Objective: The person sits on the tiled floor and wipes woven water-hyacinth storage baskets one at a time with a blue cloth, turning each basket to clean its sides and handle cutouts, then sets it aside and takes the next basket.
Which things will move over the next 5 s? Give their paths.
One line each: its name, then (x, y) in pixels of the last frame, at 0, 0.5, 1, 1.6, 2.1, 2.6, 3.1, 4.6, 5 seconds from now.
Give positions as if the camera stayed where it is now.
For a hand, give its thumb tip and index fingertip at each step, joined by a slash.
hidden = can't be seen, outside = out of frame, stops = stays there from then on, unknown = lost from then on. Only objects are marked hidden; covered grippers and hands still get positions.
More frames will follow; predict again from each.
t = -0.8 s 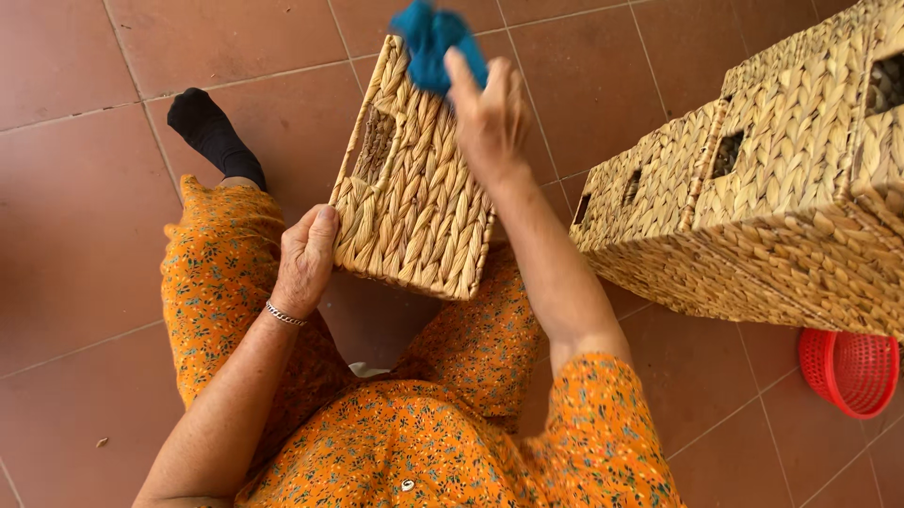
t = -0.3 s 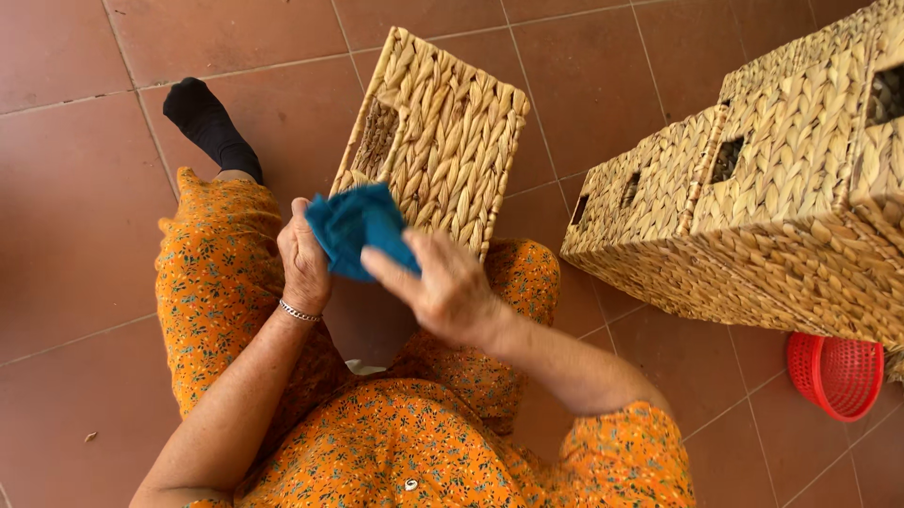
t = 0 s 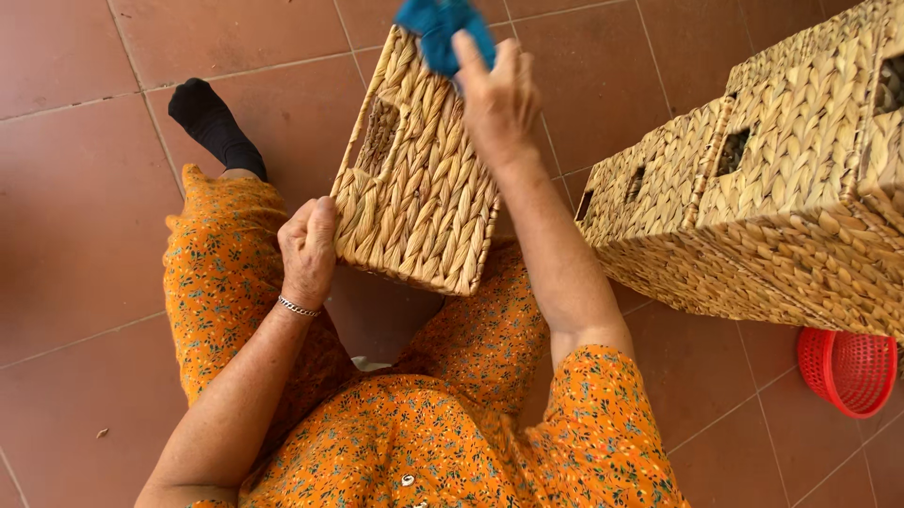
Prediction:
woven water-hyacinth basket: (418, 169) (435, 154) (423, 167) (425, 165) (440, 146) (435, 161) (434, 166) (392, 266) (447, 162)
blue cloth: (444, 28) (436, 233) (474, 106) (467, 70) (385, 219) (411, 132) (492, 67) (496, 160) (532, 167)
left hand: (327, 203)/(332, 234) (332, 205)/(346, 228) (317, 203)/(332, 227) (328, 199)/(341, 218) (324, 192)/(348, 209) (343, 201)/(353, 219) (342, 202)/(354, 212) (361, 155)/(367, 166) (351, 157)/(359, 194)
right hand: (459, 63)/(455, 32) (461, 274)/(449, 247) (467, 156)/(471, 120) (472, 110)/(475, 74) (422, 255)/(400, 232) (424, 175)/(412, 147) (499, 105)/(506, 69) (525, 183)/(516, 152) (558, 211)/(557, 172)

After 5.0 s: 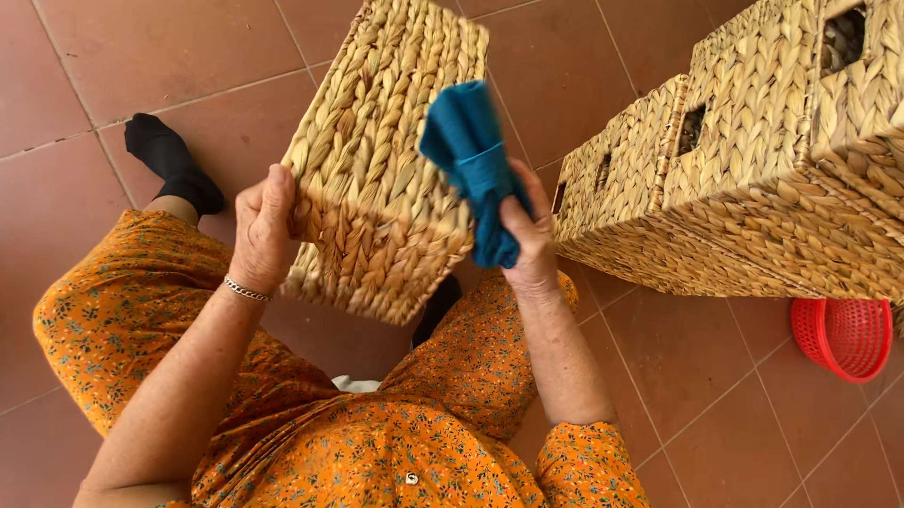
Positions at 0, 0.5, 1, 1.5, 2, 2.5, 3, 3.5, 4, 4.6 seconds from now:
woven water-hyacinth basket: (384, 167) (377, 171) (375, 179) (377, 190) (365, 195) (368, 197) (365, 194) stops
blue cloth: (475, 162) (366, 238) (378, 111) (308, 278) (338, 138) (390, 102) (300, 313) (406, 105) (321, 150) (299, 331)
left hand: (280, 172)/(298, 210) (288, 267)/(302, 272) (296, 243)/(314, 265) (274, 251)/(293, 268) (257, 248)/(280, 271) (261, 251)/(281, 272) (248, 251)/(271, 273) (241, 245)/(266, 272) (237, 246)/(266, 271) (233, 248)/(266, 273)
right hand: (505, 205)/(503, 164) (387, 279)/(381, 241) (403, 143)/(385, 120) (362, 277)/(327, 276) (352, 176)/(346, 162) (411, 132)/(399, 110) (344, 329)/(309, 329) (415, 147)/(407, 119) (348, 175)/(350, 159) (336, 345)/(306, 341)

